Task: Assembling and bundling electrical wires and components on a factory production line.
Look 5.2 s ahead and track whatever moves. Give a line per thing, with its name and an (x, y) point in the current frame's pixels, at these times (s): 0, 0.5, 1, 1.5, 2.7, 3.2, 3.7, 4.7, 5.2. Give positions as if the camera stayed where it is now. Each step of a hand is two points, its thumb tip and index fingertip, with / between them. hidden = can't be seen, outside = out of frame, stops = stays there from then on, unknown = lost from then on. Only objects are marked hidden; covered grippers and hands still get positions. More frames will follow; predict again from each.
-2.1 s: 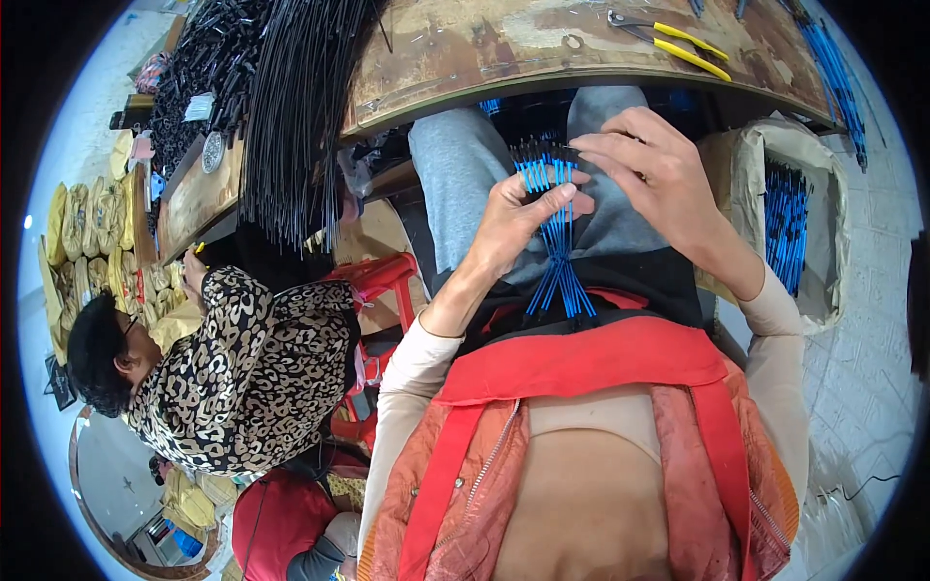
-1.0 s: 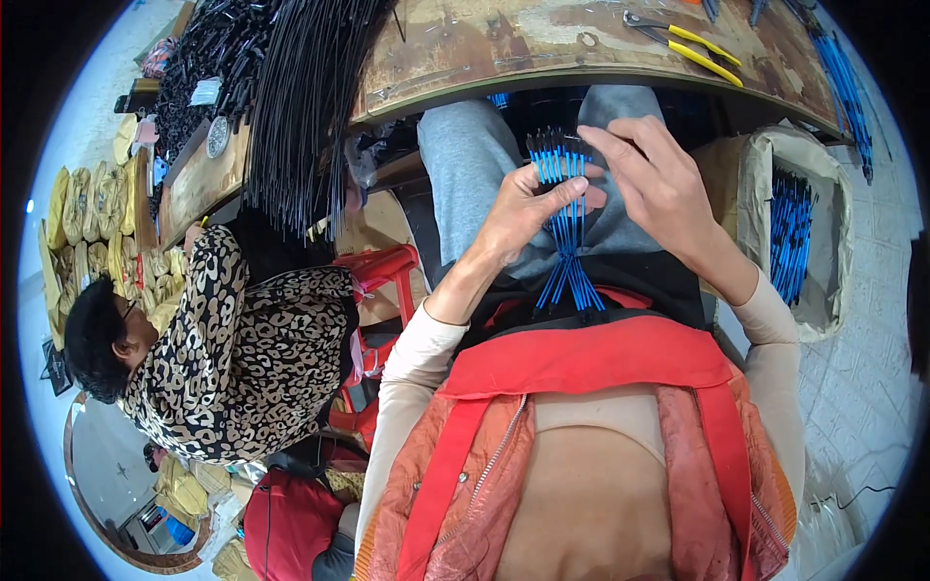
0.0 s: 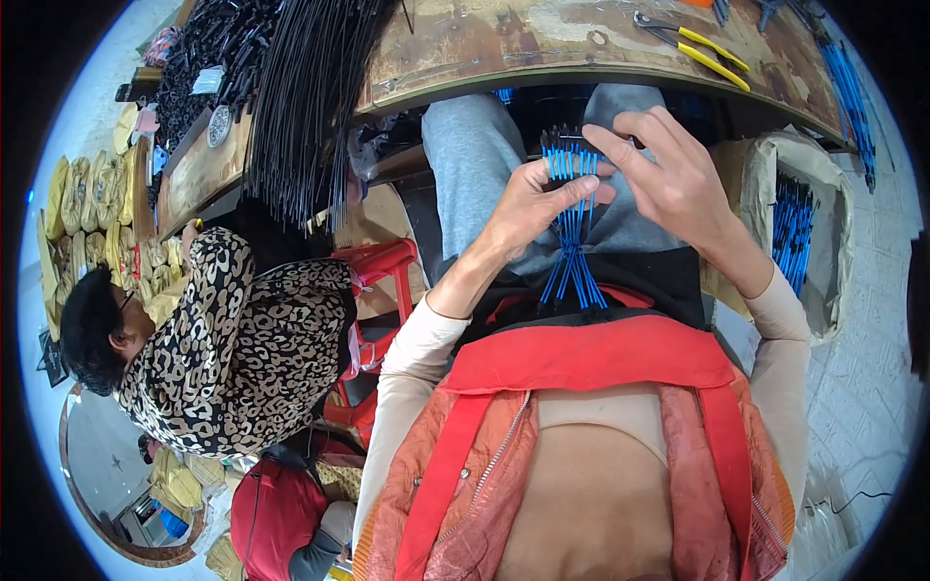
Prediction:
bundle of blue umbrella ribs: (571, 225) (565, 220) (561, 176) (568, 121) hidden (548, 105) (548, 100) stops
thin metal wire: (573, 138) (554, 127) (547, 102) (555, 76) hidden (520, 36) (519, 36) stops
thin metal wire: hidden hidden hidden hidden (562, 7) outside outside outside outside
left hand: (594, 184)/(605, 172) (589, 178)/(599, 166) (587, 141)/(590, 128) (583, 83)/(594, 67) unknown
right hand: (632, 159)/(594, 131) (615, 153)/(575, 119) (617, 25)/outside outside (619, 37)/(573, 0) (634, 23)/outside (623, 16)/outside (619, 1)/outside (612, 4)/outside

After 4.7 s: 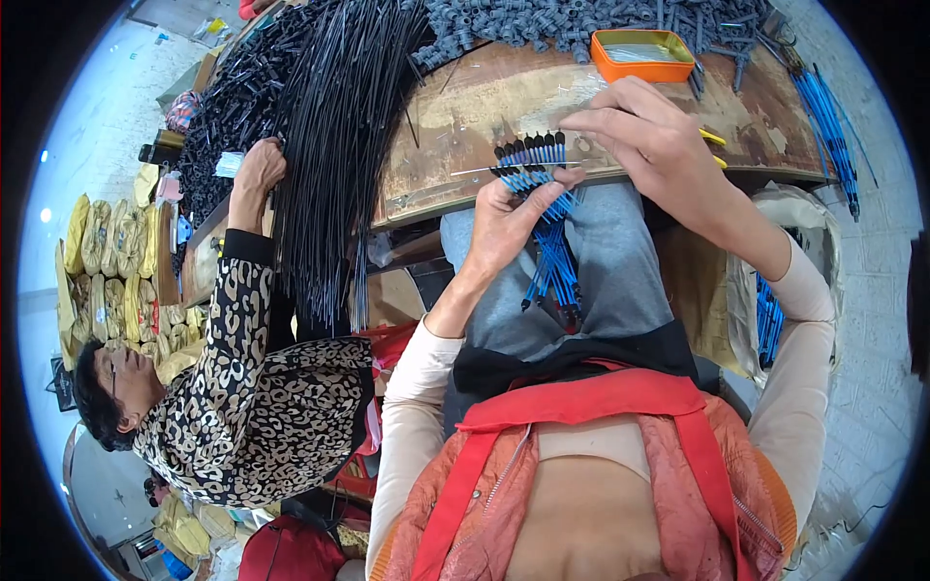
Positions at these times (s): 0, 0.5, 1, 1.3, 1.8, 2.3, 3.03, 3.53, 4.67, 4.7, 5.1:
bundle of blue umbrella ribs: (548, 229) (549, 229) (552, 232) (555, 230) (550, 226) (554, 214) (562, 144) (559, 331) (496, 149) (497, 154) (523, 207)
thin metal wire: (517, 166) (518, 164) (522, 163) (527, 161) (528, 163) (531, 152) (529, 242) (524, 318) (477, 84) (477, 89) (535, 174)
thin metal wire: (558, 129) (552, 127) (548, 132) (551, 133) (566, 134) (563, 120) hidden hidden (468, 83) (468, 88) (527, 150)
left hand: (558, 188)/(571, 177) (558, 184)/(571, 174) (563, 188)/(576, 177) (566, 188)/(578, 178) (563, 186)/(573, 173) (568, 175)/(578, 164) (606, 83)/(599, 41) (578, 292)/(609, 273) (468, 183)/(452, 161) (480, 183)/(458, 156) (536, 189)/(537, 144)
right hand: (610, 139)/(575, 121) (603, 144)/(569, 119) (599, 140)/(566, 122) (592, 145)/(564, 124) (625, 136)/(607, 122) (616, 120)/(603, 104) (588, 118)/(517, 157) (607, 229)/(555, 239) (480, 121)/(472, 123) (479, 121)/(472, 125) (512, 187)/(494, 162)

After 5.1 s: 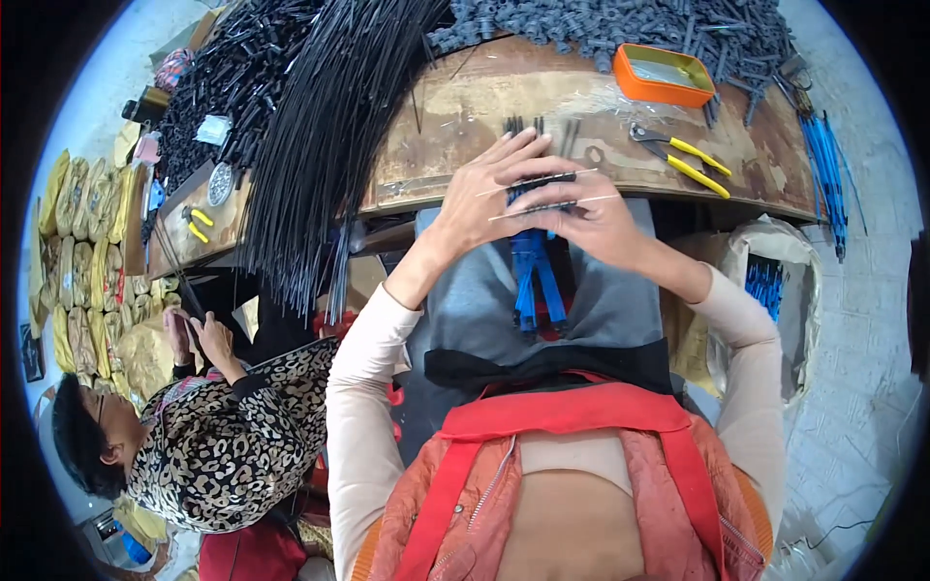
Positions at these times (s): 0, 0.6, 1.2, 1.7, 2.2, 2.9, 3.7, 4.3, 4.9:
bundle of blue umbrella ribs: (533, 240) (531, 231) (521, 238) (524, 234) (527, 235) (529, 234) (561, 197) (557, 255) (559, 239)
thin metal wire: (549, 206) (519, 209) (544, 205) (548, 215) (553, 209) (561, 206) hidden hidden (544, 170)
thin metal wire: (543, 180) (514, 195) (526, 190) (530, 196) (535, 194) (542, 189) hidden hidden (547, 165)
left hand: (542, 212)/(551, 167) (544, 215)/(558, 175) (546, 213)/(549, 176) (547, 219)/(550, 176) (548, 215)/(557, 165) (549, 217)/(565, 166) (573, 229)/(576, 198) (522, 256)/(534, 228) (479, 39)/(460, 24)
right hand: (528, 226)/(514, 199) (665, 75)/(661, 71) (583, 137)/(558, 121) (576, 138)/(550, 118) (560, 121)/(551, 109) (566, 127)/(554, 111) (540, 199)/(520, 162) (536, 242)/(528, 218) (537, 231)/(527, 209)

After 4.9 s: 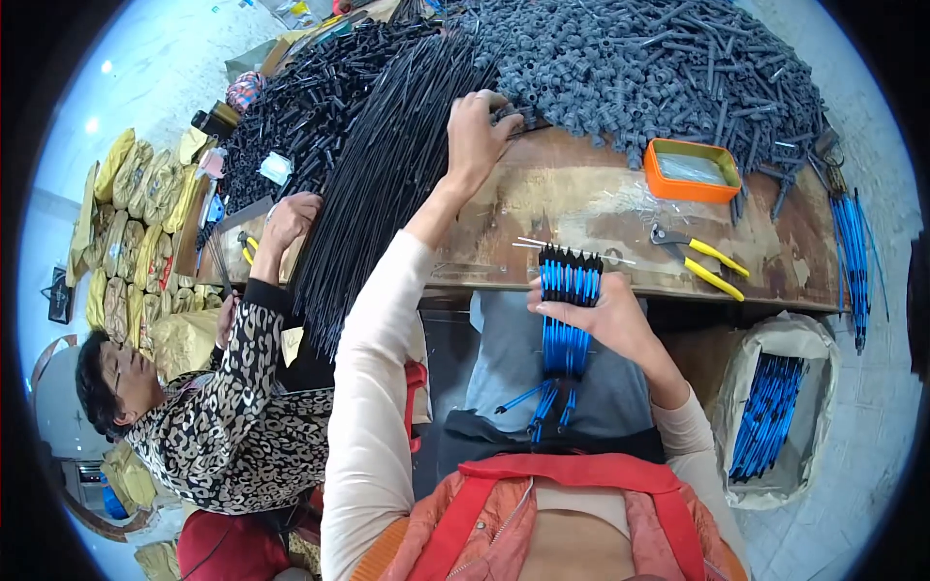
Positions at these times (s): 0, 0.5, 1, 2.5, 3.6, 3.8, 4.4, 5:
bundle of blue umbrella ribs: (567, 320) (570, 305) (567, 302) (560, 297) (557, 295) (556, 293) (551, 295) (553, 303)
gray plastic umbrella hub: (504, 112) (529, 198) (527, 198) (531, 196) (525, 196) (520, 193) (528, 194) (524, 201)
left hand: (518, 123)/(502, 108) (518, 206)/(520, 175) (513, 204)/(519, 173) (513, 207)/(524, 186) (531, 218)/(523, 186) (524, 213)/(520, 184) (525, 214)/(525, 188) (516, 220)/(529, 198)
right hand: (546, 309)/(540, 288) (549, 293)/(545, 267) (547, 279)/(543, 260) (541, 272)/(536, 250) (539, 269)/(537, 247) (552, 265)/(563, 231) (569, 260)/(560, 234) (570, 265)/(555, 244)

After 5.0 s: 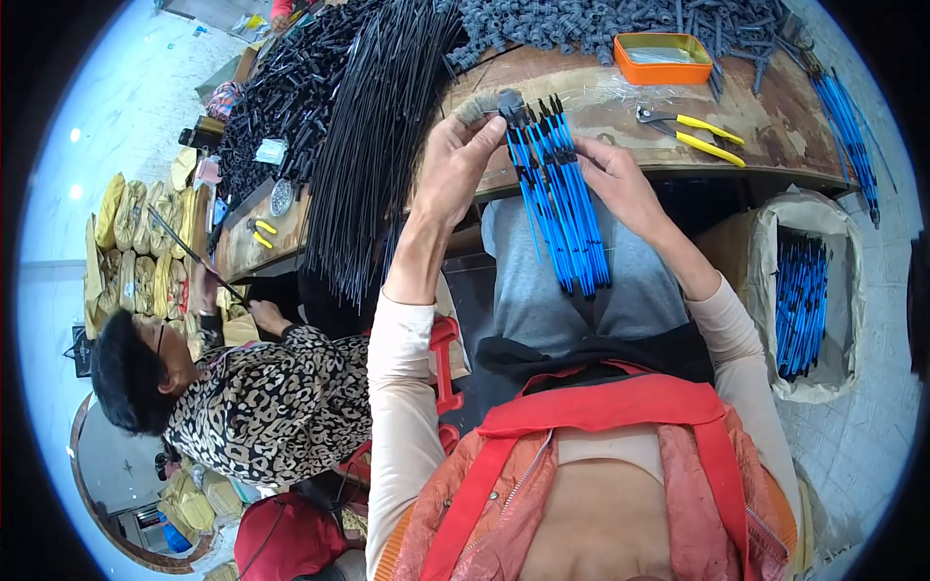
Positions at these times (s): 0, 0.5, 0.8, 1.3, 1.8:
bundle of blue umbrella ribs: (561, 196) (564, 206) (563, 215) (563, 225) (555, 233)
gray plastic umbrella hub: (510, 105) (513, 120) (518, 138) (527, 133) (499, 151)
left hand: (505, 120)/(515, 103) (504, 137)/(518, 109) (503, 151)/(523, 123) (505, 155)/(506, 134) (507, 169)/(509, 153)
right hand: (569, 158)/(551, 146) (575, 172)/(549, 159) (571, 186)/(546, 172) (571, 197)/(551, 179) (563, 202)/(544, 185)

